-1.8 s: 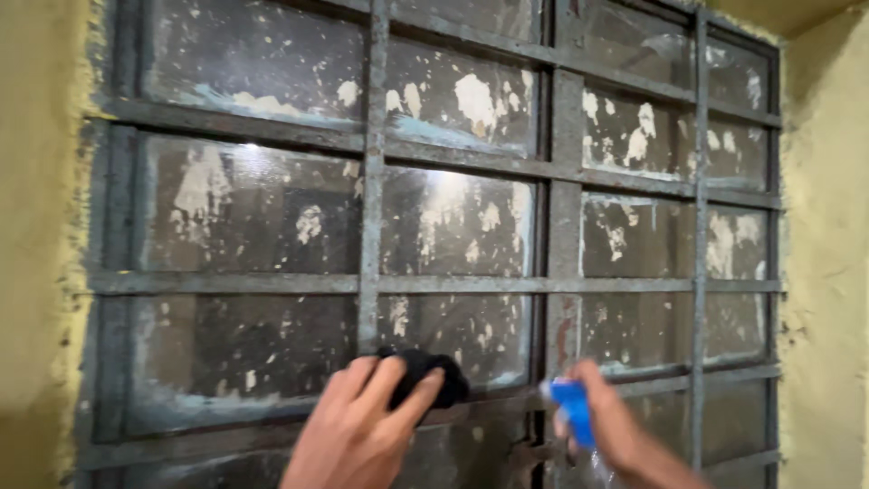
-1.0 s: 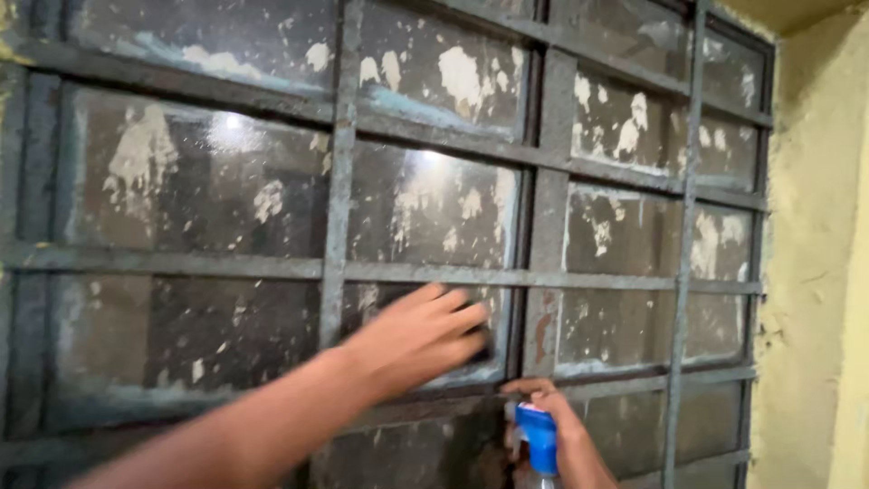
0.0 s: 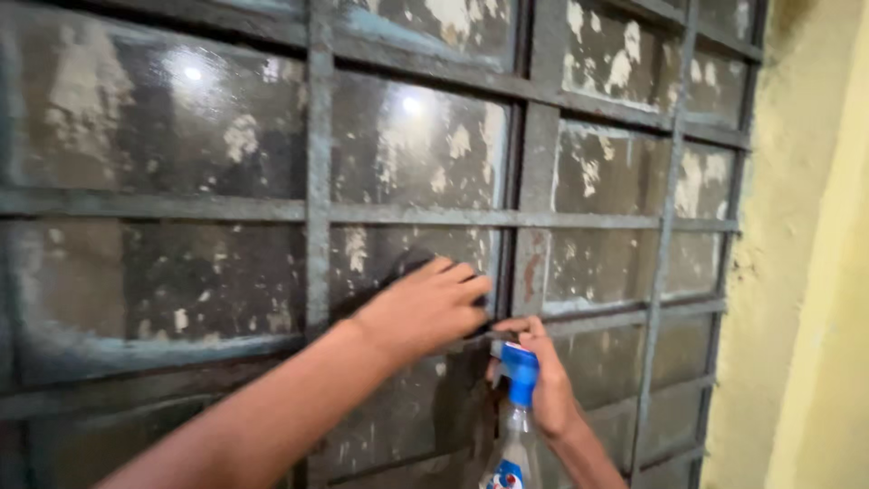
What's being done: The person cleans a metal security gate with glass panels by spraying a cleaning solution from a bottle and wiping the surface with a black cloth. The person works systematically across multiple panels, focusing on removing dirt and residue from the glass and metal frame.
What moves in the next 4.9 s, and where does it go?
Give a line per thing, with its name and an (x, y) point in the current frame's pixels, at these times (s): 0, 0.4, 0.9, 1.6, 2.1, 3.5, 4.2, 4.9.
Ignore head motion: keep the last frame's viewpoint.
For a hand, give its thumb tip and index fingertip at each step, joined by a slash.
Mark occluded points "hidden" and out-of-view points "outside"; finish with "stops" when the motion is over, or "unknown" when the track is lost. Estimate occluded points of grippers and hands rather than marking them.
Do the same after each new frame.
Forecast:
black cloth: (455, 288) (416, 300) (403, 298) (432, 294) (435, 252) (464, 285) (456, 317) (435, 297)
clear spray bottle with blue nozzle: (519, 414) (519, 407) (517, 392) (508, 382) (517, 400) (532, 424) (527, 428) (518, 398)
left hand: (464, 327)/(473, 321) (396, 336)/(422, 318) (390, 340)/(419, 298) (402, 335)/(435, 291) (438, 299)/(460, 258) (442, 304)/(465, 276) (424, 339)/(465, 307) (401, 331)/(440, 293)
right hand: (528, 335)/(500, 329) (531, 328)/(497, 323) (527, 331)/(497, 323) (513, 342)/(493, 339) (519, 340)/(501, 339) (533, 344)/(500, 379) (520, 338)/(501, 349) (521, 336)/(503, 335)

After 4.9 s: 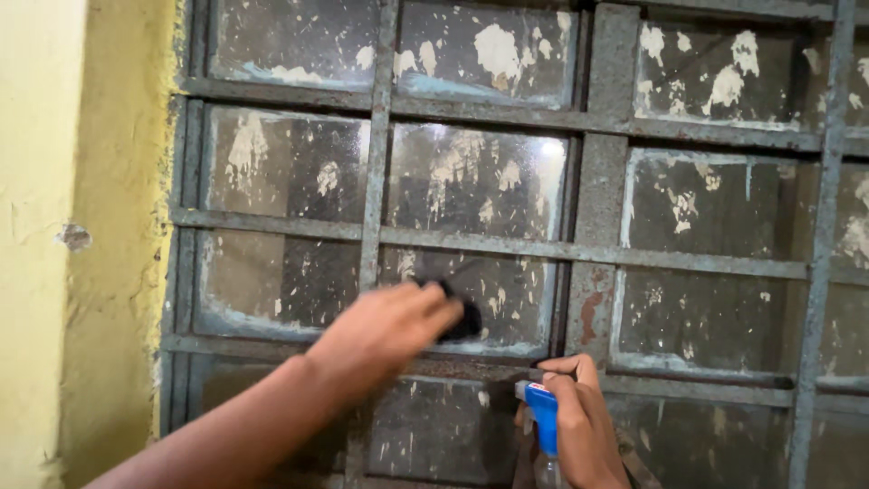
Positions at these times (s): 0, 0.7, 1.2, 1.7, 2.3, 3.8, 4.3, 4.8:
black cloth: (451, 312) (540, 341) (493, 353) (511, 304) (515, 279) (357, 346) (337, 328) (290, 269)
clear spray bottle with blue nozzle: (547, 439) (550, 436) (548, 428) (545, 425) (547, 425) (555, 420) (553, 416) (535, 401)
left hand: (416, 336)/(457, 309) (508, 346)/(537, 333) (456, 377)/(497, 347) (478, 332)/(507, 299) (474, 299)/(505, 264) (399, 345)/(397, 346) (394, 334)/(400, 331) (299, 275)/(271, 268)

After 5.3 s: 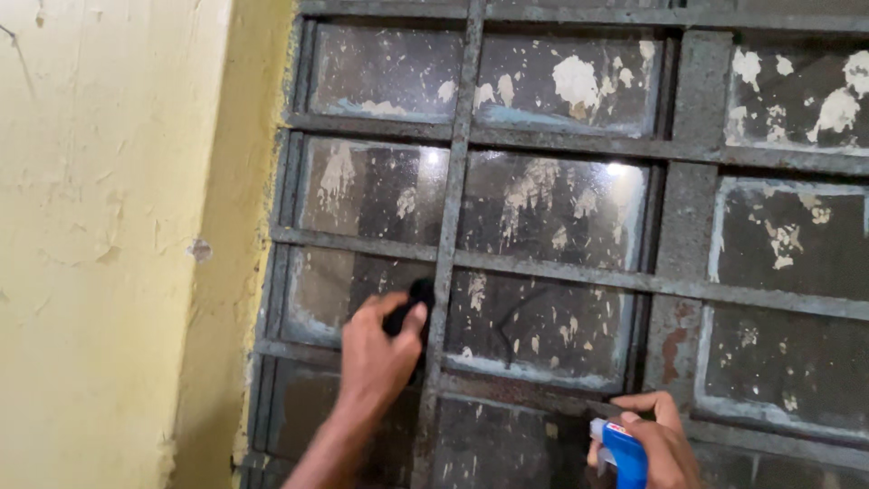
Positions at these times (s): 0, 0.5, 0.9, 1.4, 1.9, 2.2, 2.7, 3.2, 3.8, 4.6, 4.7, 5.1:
black cloth: (410, 307) (413, 313) (332, 273) (349, 275) (325, 278) (404, 313) (412, 309) (395, 303) (330, 294) (359, 319) (367, 337) (356, 337)
clear spray bottle with blue nozzle: (627, 463) (626, 467) (572, 437) (549, 452) (547, 461) (540, 463) (537, 469) (533, 464) (520, 450) (517, 485) (511, 488) outside
left hand: (418, 307)/(404, 293) (425, 300)/(415, 289) (329, 285)/(324, 267) (345, 305)/(351, 267) (318, 296)/(318, 270) (387, 339)/(404, 309) (401, 325)/(406, 303) (389, 324)/(399, 294) (315, 314)/(327, 277) (365, 351)/(361, 302) (373, 374)/(377, 327) (367, 368)/(376, 341)
right hand: (620, 430)/(618, 422) (621, 432)/(614, 429) (581, 365)/(565, 416) (555, 394)/(544, 393) (547, 395)/(527, 386) (542, 407)/(524, 437) (532, 402)/(517, 441) (540, 397)/(514, 427) (531, 391)/(517, 419) (535, 385)/(525, 412) (530, 382)/(519, 411) (536, 387)/(527, 417)

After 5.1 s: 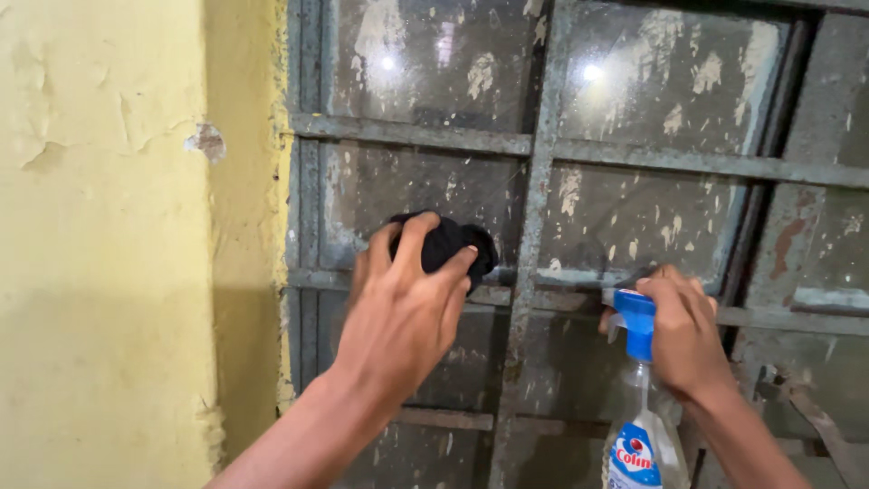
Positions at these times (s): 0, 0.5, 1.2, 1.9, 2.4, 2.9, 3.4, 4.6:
black cloth: (441, 247) (478, 245) (424, 172) (438, 179) (455, 211) (465, 235) (400, 168) (467, 191)
clear spray bottle with blue nozzle: (637, 391) (643, 389) (643, 385) (644, 387) (641, 387) (644, 382) (645, 378) (646, 373)
left hand: (467, 286)/(470, 251) (462, 270)/(474, 204) (410, 206)/(431, 153) (412, 210)/(446, 170) (421, 232)/(471, 210) (433, 248)/(478, 233) (374, 201)/(407, 153) (419, 203)/(471, 173)

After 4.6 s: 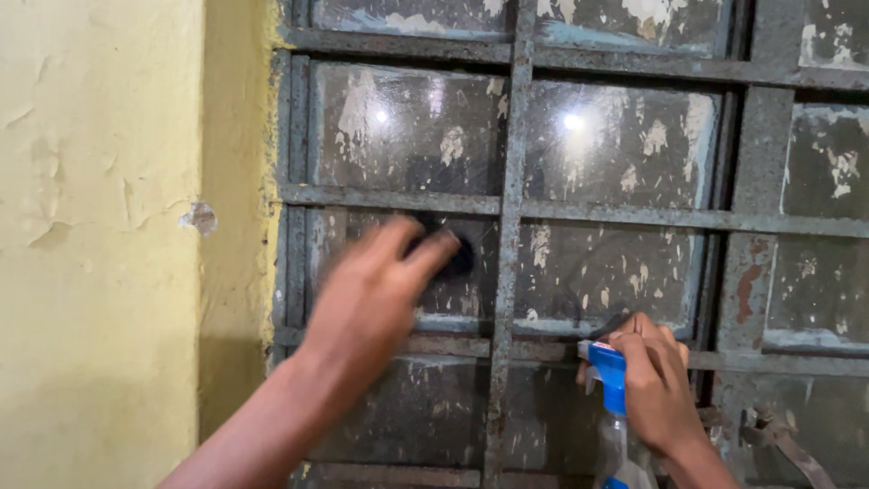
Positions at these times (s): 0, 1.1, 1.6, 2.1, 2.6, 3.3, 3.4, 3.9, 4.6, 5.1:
black cloth: (437, 253) (350, 417) (354, 429) (367, 420) (363, 401) (350, 436) (356, 443) (351, 444) stops
clear spray bottle with blue nozzle: (614, 418) (630, 462) (486, 478) outside outside outside outside outside outside outside
left hand: (394, 264)/(440, 237) (353, 455)/(351, 402) (355, 460)/(354, 414) (386, 465)/(380, 398) (373, 440)/(360, 385) (360, 470)/(349, 418) (367, 473)/(357, 423) (363, 471)/(353, 427) (359, 475)/(349, 429) (360, 471)/(345, 422)
right hand: (620, 336)/(591, 372) (637, 370)/(605, 351) (512, 398)/(490, 442) (559, 481)/(555, 478) outside outside outside outside outside outside

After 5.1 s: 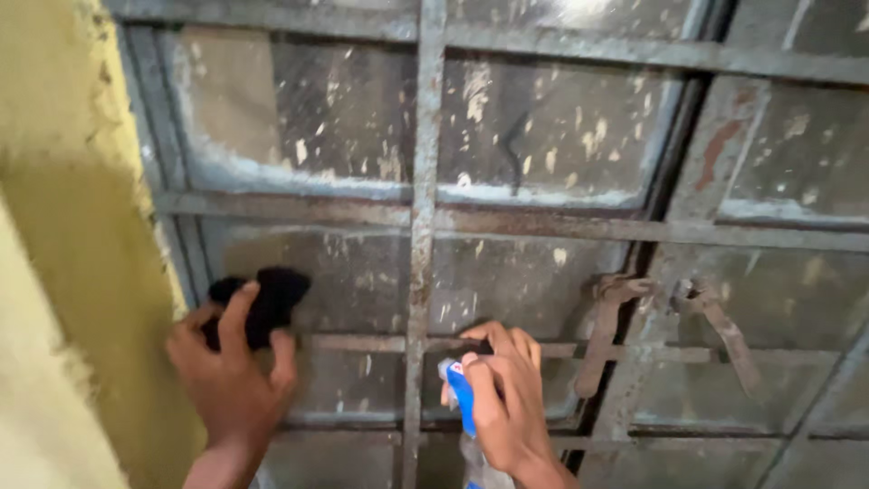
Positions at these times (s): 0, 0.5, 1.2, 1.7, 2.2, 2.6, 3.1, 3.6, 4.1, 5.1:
black cloth: (258, 306) (281, 265) (351, 318) (338, 327) (343, 314) (484, 293) (572, 289) (524, 286) (547, 285) (565, 307)
clear spray bottle with blue nozzle: (471, 428) (480, 455) (484, 460) (571, 447) (769, 436) (762, 422) (755, 424) (754, 433) stops
left hand: (275, 329)/(247, 286) (274, 312)/(278, 250) (342, 355)/(350, 302) (348, 353)/(338, 311) (338, 349)/(342, 291) (477, 334)/(517, 291) (549, 316)/(596, 285) (516, 322)/(560, 299) (519, 310)/(562, 288) (544, 327)/(592, 305)
right hand: (467, 368)/(455, 399) (462, 377)/(457, 398) (466, 379)/(458, 403) (597, 370)/(551, 379) (768, 372)/(774, 330) (775, 372)/(734, 346) (781, 378)/(733, 365) (787, 373)/(733, 371) (784, 370)/(732, 367) (783, 368)/(730, 359)

